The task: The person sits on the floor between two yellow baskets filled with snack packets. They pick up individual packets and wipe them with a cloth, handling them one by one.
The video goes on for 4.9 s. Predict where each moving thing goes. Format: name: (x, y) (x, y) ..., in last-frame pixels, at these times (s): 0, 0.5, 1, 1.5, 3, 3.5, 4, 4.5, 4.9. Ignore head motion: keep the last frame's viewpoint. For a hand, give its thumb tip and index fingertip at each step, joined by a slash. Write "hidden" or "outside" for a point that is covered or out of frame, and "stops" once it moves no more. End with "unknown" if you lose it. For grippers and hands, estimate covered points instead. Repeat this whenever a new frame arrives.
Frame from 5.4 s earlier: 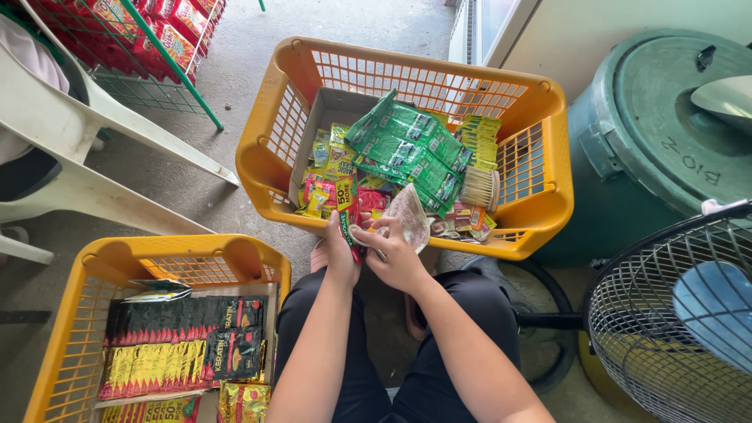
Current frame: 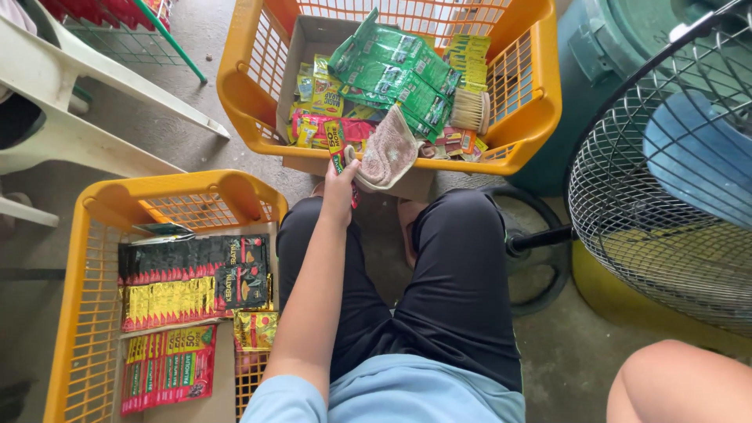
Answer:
red and yellow sachet strip: (338, 153) (345, 163) (337, 160) (347, 155) (365, 160) (345, 166) (345, 164) (348, 166) (352, 164)
pinkish-white wiping cloth: (387, 153) (389, 150) (385, 148) (392, 142) (401, 165) stops
left hand: (358, 162)/(348, 147) (361, 161)/(349, 145) (347, 157)/(350, 145) (347, 149)/(354, 153) (348, 156)/(374, 151) (328, 158)/(346, 148) (324, 156)/(346, 145) (319, 155)/(348, 144) (331, 160)/(357, 152)

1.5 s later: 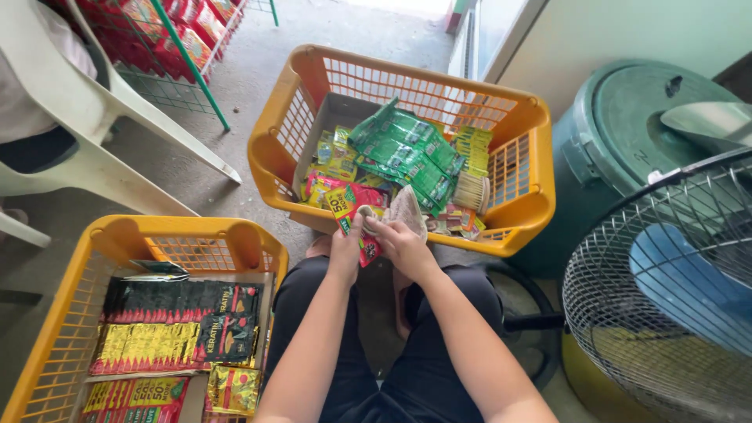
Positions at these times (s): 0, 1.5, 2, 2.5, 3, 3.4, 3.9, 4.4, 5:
red and yellow sachet strip: (356, 220) (374, 227) (354, 230) (354, 228) (356, 230) (360, 228) (359, 229) stops
pinkish-white wiping cloth: (402, 215) (407, 236) (404, 237) stops
left hand: (358, 214)/(363, 218) (359, 223)/(383, 220) (340, 222)/(357, 213) (337, 220)/(357, 210) (332, 217)/(359, 209) (342, 223)/(366, 217) (343, 224)/(364, 219) (353, 225)/(358, 212) (355, 225)/(353, 208)
right hand: (378, 239)/(366, 220) (371, 258)/(370, 238) (365, 268)/(359, 249) (368, 277)/(356, 258) (370, 280)/(358, 263) (369, 277)/(358, 250) (370, 277)/(357, 255) (372, 273)/(364, 246) (370, 280)/(362, 247)

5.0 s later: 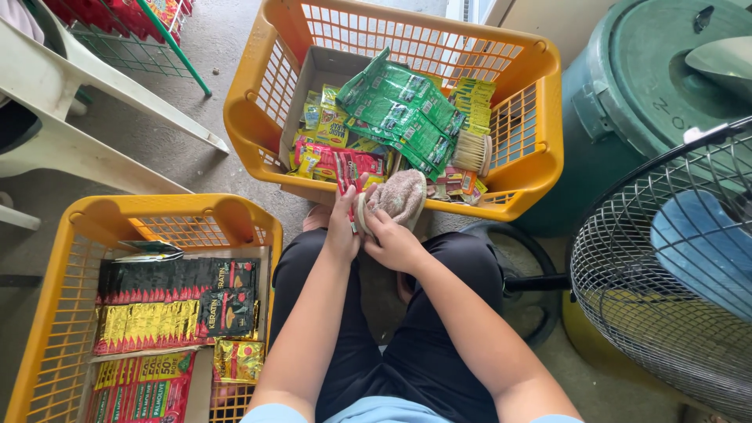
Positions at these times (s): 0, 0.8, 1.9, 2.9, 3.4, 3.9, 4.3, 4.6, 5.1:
red and yellow sachet strip: (347, 188) (340, 184) (359, 180) (360, 182) (357, 178) (360, 181) (358, 184) (358, 189) (355, 191)
left hand: (348, 187)/(345, 168) (337, 187)/(341, 168) (349, 186)/(372, 178) (342, 184)/(377, 189) (349, 186)/(362, 177) (346, 186)/(359, 180) (345, 185)/(356, 179) (359, 189)/(361, 183) (361, 188)/(361, 184)
right hand: (367, 243)/(357, 209) (366, 242)/(366, 226) (367, 243)/(353, 213) (368, 238)/(355, 205) (374, 227)/(365, 194) (376, 224)/(366, 194) (375, 229)/(359, 202) (379, 223)/(372, 191) (380, 226)/(371, 191)

